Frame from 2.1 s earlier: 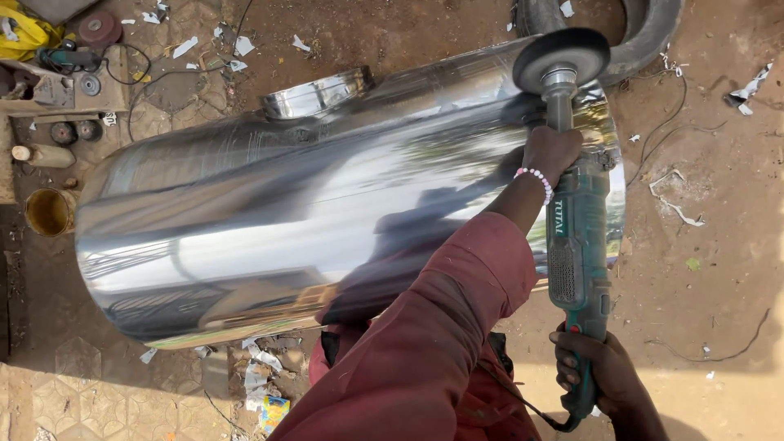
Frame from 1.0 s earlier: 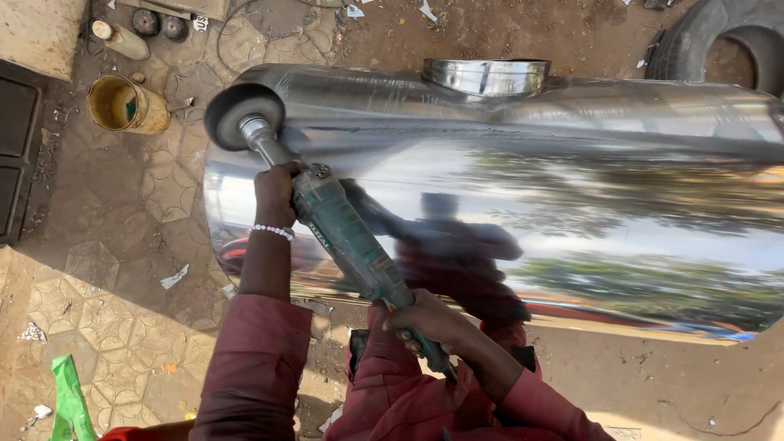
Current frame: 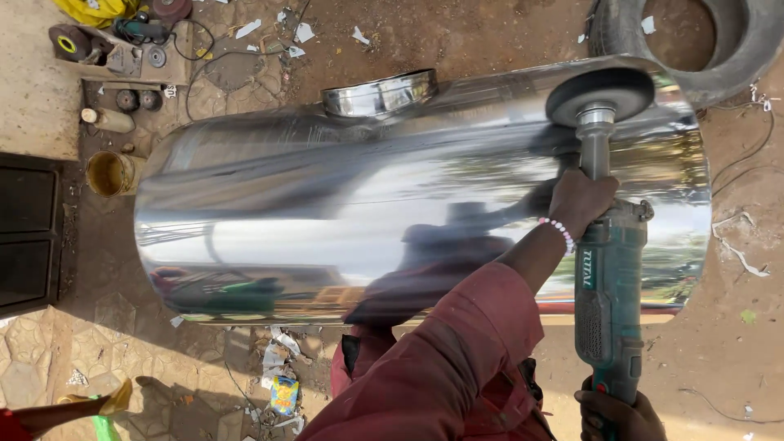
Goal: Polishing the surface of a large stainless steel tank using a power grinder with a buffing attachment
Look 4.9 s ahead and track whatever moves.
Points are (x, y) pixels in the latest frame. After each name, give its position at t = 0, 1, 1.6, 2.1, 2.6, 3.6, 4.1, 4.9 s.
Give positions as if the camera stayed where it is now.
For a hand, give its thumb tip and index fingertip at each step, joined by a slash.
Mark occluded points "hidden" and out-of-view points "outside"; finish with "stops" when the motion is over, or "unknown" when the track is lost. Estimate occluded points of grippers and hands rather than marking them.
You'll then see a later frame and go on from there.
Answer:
teal power grinder with buffing wheel: (609, 276) (294, 256) (675, 273) (450, 255) (211, 253) (648, 250) (425, 252) (267, 251)
left hand: (605, 183)/(595, 190) (264, 205)/(266, 209) (676, 190)/(659, 191) (407, 187)/(402, 189) (174, 203)/(177, 210) (669, 165)/(649, 165) (400, 172)/(397, 174) (231, 198)/(235, 203)
right hand: (572, 387)/(589, 393) (343, 351)/(356, 345) (635, 395)/(653, 398) (503, 353)/(498, 348) (265, 327)/(270, 324) (592, 365)/(600, 364) (442, 365)/(449, 360) (314, 341)/(324, 335)

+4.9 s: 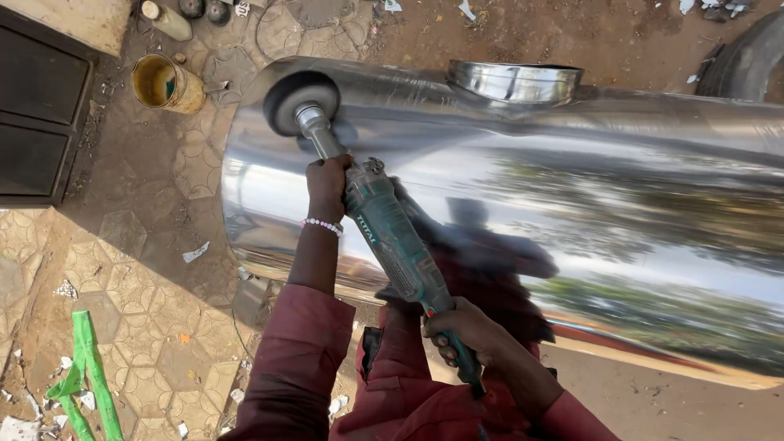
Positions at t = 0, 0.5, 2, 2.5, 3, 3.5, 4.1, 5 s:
teal power grinder with buffing wheel: (386, 225) (736, 323) (402, 219) (754, 306) (694, 290) (354, 202) (344, 183) (339, 211)
left hand: (357, 157)/(350, 163) (766, 234)/(719, 226) (378, 148)/(368, 154) outside/(739, 214) (721, 205)/(679, 206) (324, 136)/(319, 145) (298, 124)/(294, 137) (276, 164)/(280, 165)
right hand: (424, 333)/(437, 331) (685, 439)/outside (434, 331)/(448, 330) (689, 420)/(694, 419) (641, 408)/(651, 410) (389, 309)/(396, 308) (396, 272)/(404, 269) (421, 282)/(426, 271)

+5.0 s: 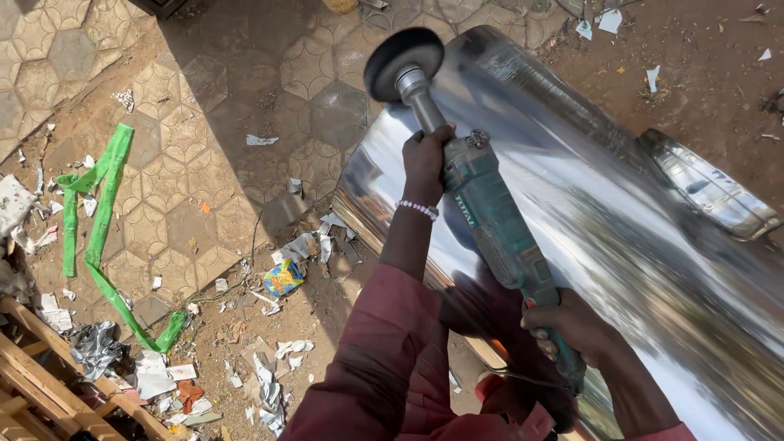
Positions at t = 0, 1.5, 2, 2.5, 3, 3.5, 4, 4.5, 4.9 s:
teal power grinder with buffing wheel: (485, 208) (714, 428) outside outside outside outside (547, 239) (526, 211) (699, 380)
left hand: (454, 127)/(449, 128) (783, 363)/(738, 334) outside outside outside outside/(744, 349) (568, 152)/(531, 142) (561, 138)/(513, 123) (736, 294)/(705, 279)
right hand: (524, 321)/(533, 314) outside outside outside outside outside (519, 350)/(521, 353) (499, 323)/(492, 321) outside

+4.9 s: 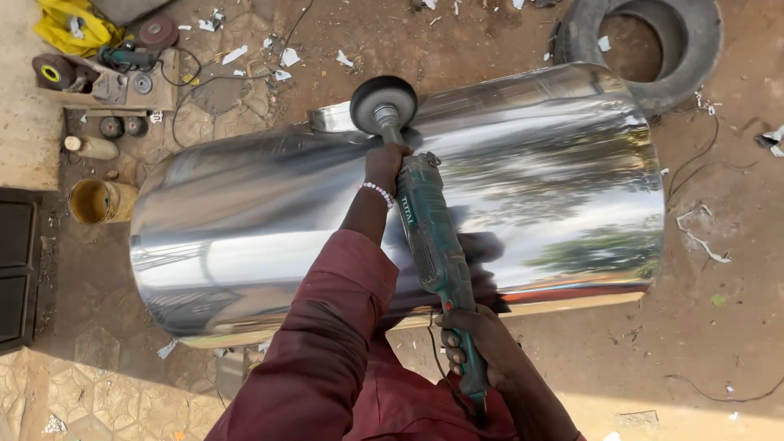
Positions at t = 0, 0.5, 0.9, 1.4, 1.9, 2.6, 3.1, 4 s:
teal power grinder with buffing wheel: (428, 219) (635, 201) (478, 209) (202, 240) (343, 230) (611, 192) (398, 216) (447, 206)
left hand: (412, 150)/(405, 155) (639, 126)/(615, 126) (461, 140)/(449, 151) (182, 193)/(178, 203) (316, 168)/(313, 178) (603, 121)/(586, 129) (378, 152)/(376, 161) (425, 140)/(417, 150)
right hand: (437, 319)/(450, 325) (609, 308)/(609, 314) (484, 317)/(485, 321) (228, 317)/(238, 315) (371, 322)/(387, 329) (593, 305)/(608, 320) (415, 318)/(423, 309) (455, 312)/(458, 314)

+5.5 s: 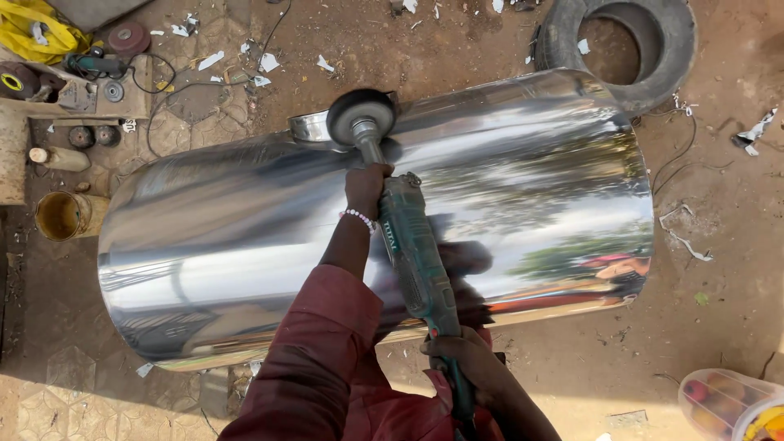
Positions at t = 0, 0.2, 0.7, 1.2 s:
teal power grinder with buffing wheel: (410, 239) (443, 237) (625, 225) (512, 236)
left hand: (398, 168)/(384, 176) (432, 164)/(413, 171) (622, 147)/(604, 153) (499, 158)/(481, 164)
right hand: (429, 347)/(435, 345) (455, 347)/(459, 353) (594, 337)/(594, 341) (505, 348)/(515, 354)

